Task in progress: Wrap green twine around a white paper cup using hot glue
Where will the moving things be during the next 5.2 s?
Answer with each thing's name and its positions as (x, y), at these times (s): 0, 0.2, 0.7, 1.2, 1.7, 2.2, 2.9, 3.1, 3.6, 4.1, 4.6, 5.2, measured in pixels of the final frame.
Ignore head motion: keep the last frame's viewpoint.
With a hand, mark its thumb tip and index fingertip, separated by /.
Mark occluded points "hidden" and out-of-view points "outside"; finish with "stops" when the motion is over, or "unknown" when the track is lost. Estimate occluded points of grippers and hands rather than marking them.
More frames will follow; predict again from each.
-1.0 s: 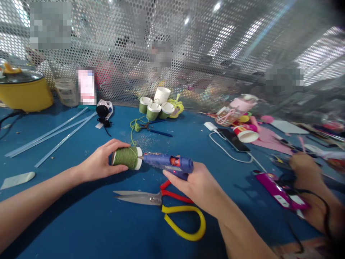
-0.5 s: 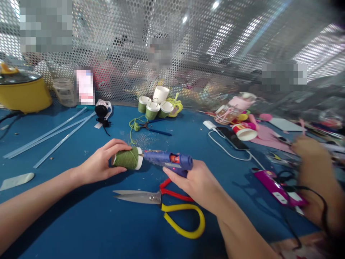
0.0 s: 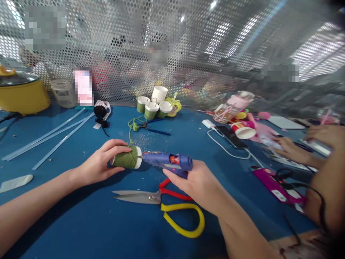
left hand: (123, 164)/(131, 151) (124, 166)/(132, 153) (124, 167)/(135, 159) (124, 168)/(135, 160) (125, 167)/(131, 152) (126, 166)/(130, 148) (125, 167)/(130, 149) (124, 168)/(131, 153) (125, 171)/(134, 159) (126, 166)/(131, 148) (126, 163)/(128, 147) (124, 167)/(132, 154)

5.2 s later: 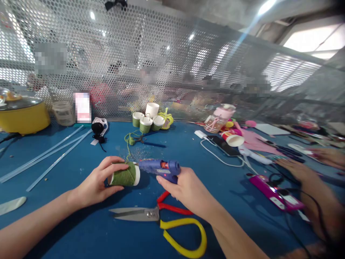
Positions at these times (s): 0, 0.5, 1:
white paper cup wrapped in green twine: (125, 175) (122, 168) (126, 175)
blue hot glue gun: (161, 168) (163, 151) (162, 155)
left hand: (120, 182)/(128, 167) (121, 174)/(124, 159) (122, 184)/(131, 170)
right hand: (159, 176)/(167, 185) (164, 154)/(165, 163) (134, 150)/(133, 163)

